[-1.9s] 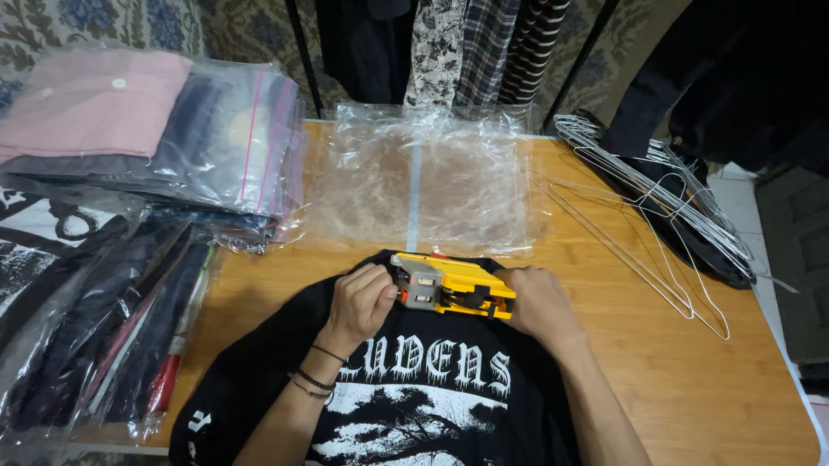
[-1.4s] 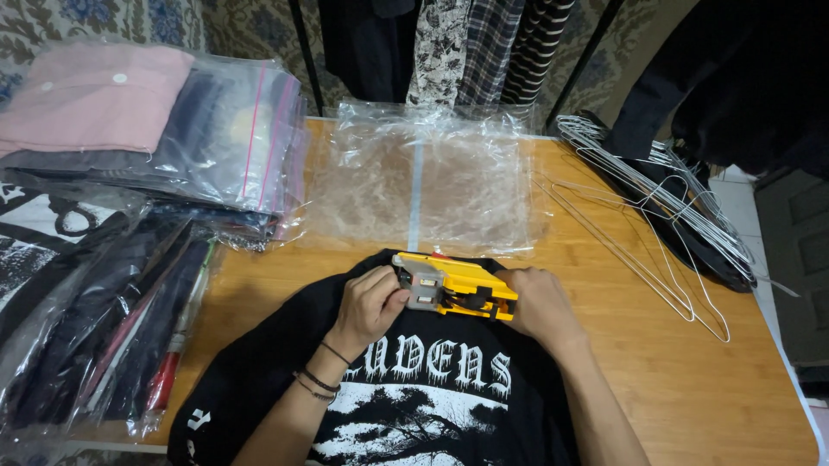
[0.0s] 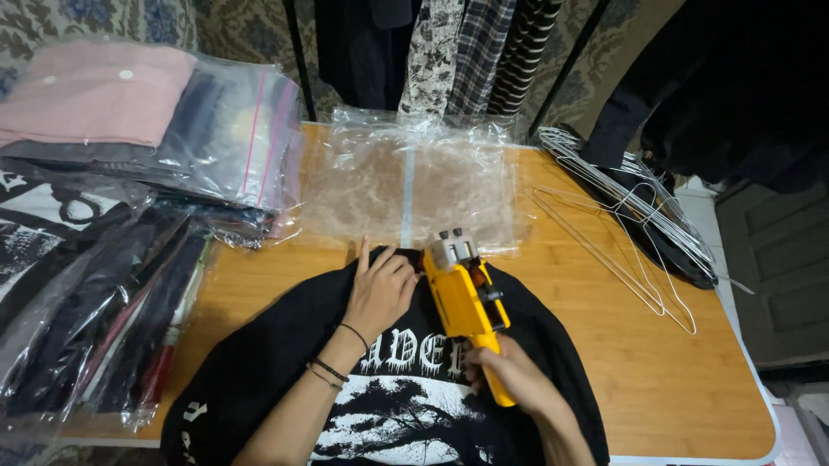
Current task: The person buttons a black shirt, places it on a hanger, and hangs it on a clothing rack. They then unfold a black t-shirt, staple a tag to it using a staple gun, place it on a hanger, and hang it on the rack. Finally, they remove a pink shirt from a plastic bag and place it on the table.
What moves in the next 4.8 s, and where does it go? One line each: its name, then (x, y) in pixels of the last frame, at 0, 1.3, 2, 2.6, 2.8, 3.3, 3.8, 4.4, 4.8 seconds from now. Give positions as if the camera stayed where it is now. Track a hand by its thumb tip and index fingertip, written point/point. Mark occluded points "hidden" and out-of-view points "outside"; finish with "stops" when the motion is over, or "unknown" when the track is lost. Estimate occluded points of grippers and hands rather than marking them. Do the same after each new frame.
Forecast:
yellow tagging gun: (462, 300) (453, 304) (634, 329) (626, 330) (641, 334) (650, 340) (647, 348) stops
white wire hanger: (619, 246) (619, 246) (619, 246) (619, 246) (619, 246) (619, 246) (629, 251) (661, 224) (630, 194)
left hand: (414, 278)/(410, 275) (408, 282)/(405, 275) (416, 267)/(413, 264) (494, 299)/(501, 291) (601, 337)/(605, 307) (622, 358)/(628, 342) (602, 305)/(609, 295) (615, 213)/(633, 172) (601, 184)/(591, 181)
right hand: (474, 358)/(468, 354) (451, 356)/(448, 369) (625, 389)/(650, 379) (627, 385)/(664, 368) (645, 389)/(681, 368) (684, 363)/(697, 343) (634, 241)/(642, 249) (669, 221)/(663, 233) (624, 194)/(624, 204)

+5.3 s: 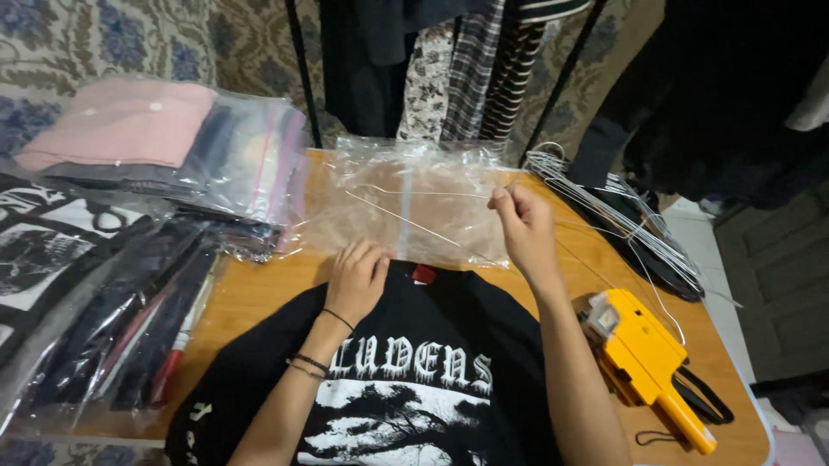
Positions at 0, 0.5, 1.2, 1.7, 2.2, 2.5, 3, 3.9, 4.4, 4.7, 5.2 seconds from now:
white wire hanger: (486, 211) (467, 180) (424, 248) (464, 254) (429, 251) (424, 244) (406, 237) (421, 245) (434, 260) stops
left hand: (386, 260)/(388, 256) (396, 283)/(387, 276) (357, 285)/(350, 283) (345, 265)/(338, 268) (367, 269)/(358, 255) (361, 264)/(354, 261) (346, 253)/(341, 253) (362, 260)/(354, 261) (385, 276)/(376, 276) (384, 275)/(377, 274) (378, 272)/(374, 264)
right hand: (497, 191)/(493, 210) (496, 184)/(482, 192) (435, 226)/(439, 245) (468, 234)/(479, 254) (424, 239)/(433, 255) (417, 231)/(421, 243) (468, 274)/(476, 248) (465, 270)/(467, 263) (474, 281)/(476, 271) stops

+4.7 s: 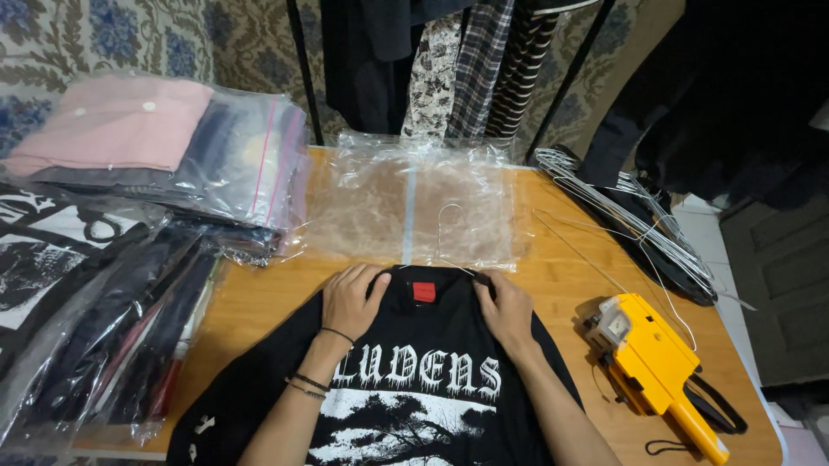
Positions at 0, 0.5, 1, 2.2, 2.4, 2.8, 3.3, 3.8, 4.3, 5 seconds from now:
black printed long-sleeve t-shirt: (408, 383) (406, 381) (414, 379) (443, 295) (449, 283) (485, 137) outside outside hidden hidden
white wire hanger: (440, 260) (439, 260) (442, 257) (470, 261) (485, 235) outside outside hidden hidden hidden
black and white striped top: (527, 58) (527, 58) (527, 58) (527, 58) (527, 58) (527, 58) (527, 58) (527, 58) (527, 58) outside
right hand: (478, 282)/(481, 273) (475, 282)/(479, 272) (475, 280)/(479, 274) (517, 270)/(513, 251) (545, 255)/(544, 239) (637, 20)/(632, 25) outside unknown

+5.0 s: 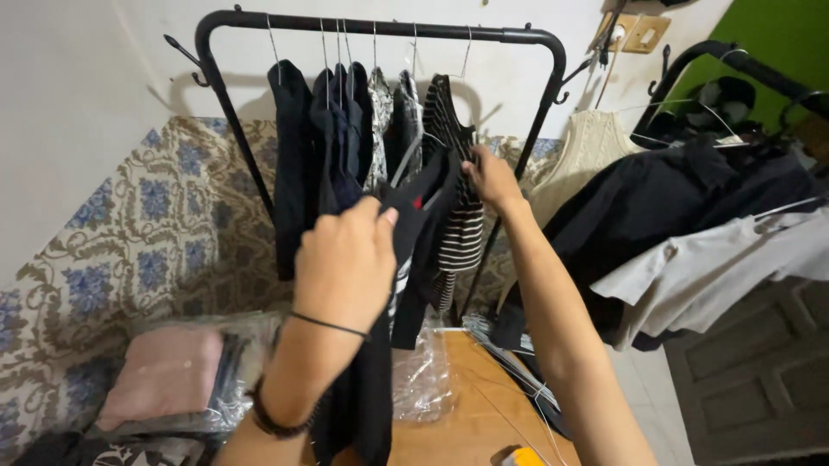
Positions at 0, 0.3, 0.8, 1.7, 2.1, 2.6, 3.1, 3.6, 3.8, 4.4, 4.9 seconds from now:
black printed long-sleeve t-shirt: (395, 291) (416, 293) (436, 288) (432, 241) (442, 234) (443, 227) (457, 152) (449, 187) (451, 183) (457, 208) (457, 208)
white wire hanger: (420, 145) (452, 126) (427, 109) (444, 44) (453, 63) (455, 55) (472, 92) (459, 90) (459, 90) (459, 90) hidden
black and white striped top: (460, 201) (472, 191) (480, 187) (487, 189) (487, 189) (492, 176) (483, 146) stops
left hand: (390, 210)/(374, 228) (424, 197)/(412, 216) (420, 166)/(411, 176) (432, 74)/(429, 80) (442, 110)/(435, 102) (440, 103)/(436, 94) (479, 154)/(461, 147) (434, 183)/(411, 165) (440, 190)/(414, 182) (415, 299)/(406, 279) (359, 446)/(347, 424)
right hand: (467, 163)/(474, 149) (489, 145)/(492, 145) (513, 142)/(518, 147) (514, 151)/(514, 152) (513, 152)/(514, 155) (513, 157)/(513, 161) (483, 174)/(503, 158) (453, 193)/(484, 181) (456, 210)/(468, 212) (444, 297)/(460, 281) (421, 445)/(424, 428)

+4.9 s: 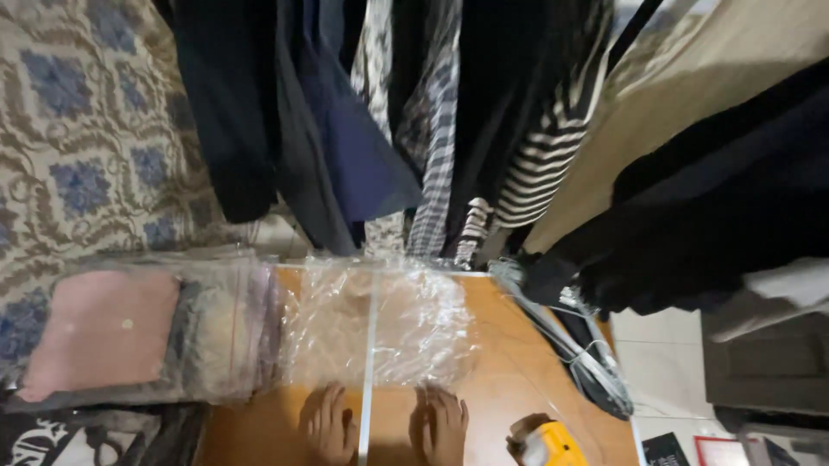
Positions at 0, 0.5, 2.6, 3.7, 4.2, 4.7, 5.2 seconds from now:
pink shirt in a clear plastic bag: (114, 331) (114, 331) (114, 331) (114, 331) (106, 338) (223, 355) (337, 400)
left hand: (353, 414)/(340, 386) (343, 451)/(325, 430) outside (229, 390)/(213, 366) (217, 368)/(212, 356) (306, 441)/(299, 418) (292, 457)/(281, 430)
right hand: (427, 416)/(433, 396) (439, 450)/(439, 446) outside (317, 447)/(313, 432) (294, 399)/(295, 377) (299, 347)/(294, 333) (371, 391)/(359, 386)

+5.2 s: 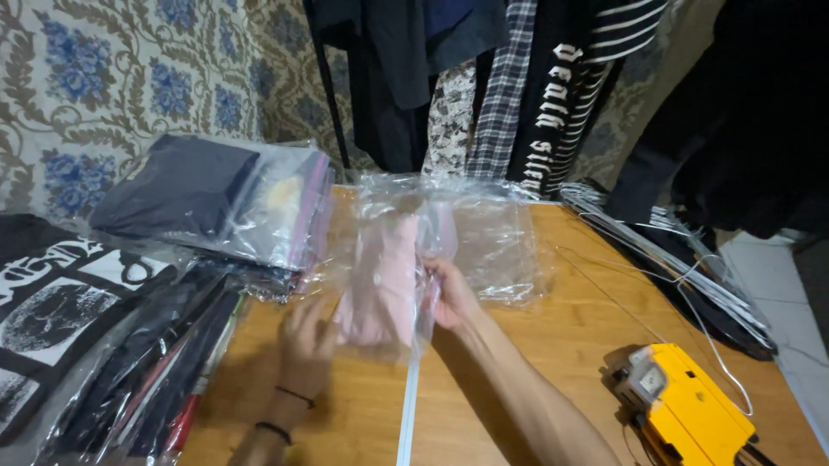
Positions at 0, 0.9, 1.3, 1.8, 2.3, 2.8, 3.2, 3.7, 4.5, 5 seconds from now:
pink shirt in a clear plastic bag: (386, 282) (375, 386) (380, 385) (380, 391) (389, 385) (391, 385) (389, 385) (390, 385) (410, 383) (410, 382)
left hand: (336, 320)/(327, 293) (309, 372)/(298, 356) (324, 373)/(302, 351) (494, 370)/(478, 375) (498, 362)/(495, 369) (500, 374)/(497, 372) (493, 374)/(488, 370) (477, 363)/(480, 358) (474, 379)/(474, 335) (358, 342)/(352, 311)
right hand: (424, 263)/(411, 258) (503, 365)/(495, 362) (494, 377)/(486, 382) (496, 378)/(508, 399) (500, 377)/(494, 388) (499, 374)/(493, 375) (498, 375)/(494, 381) (510, 375)/(512, 377) (532, 362)/(530, 360) (494, 378)/(482, 380)

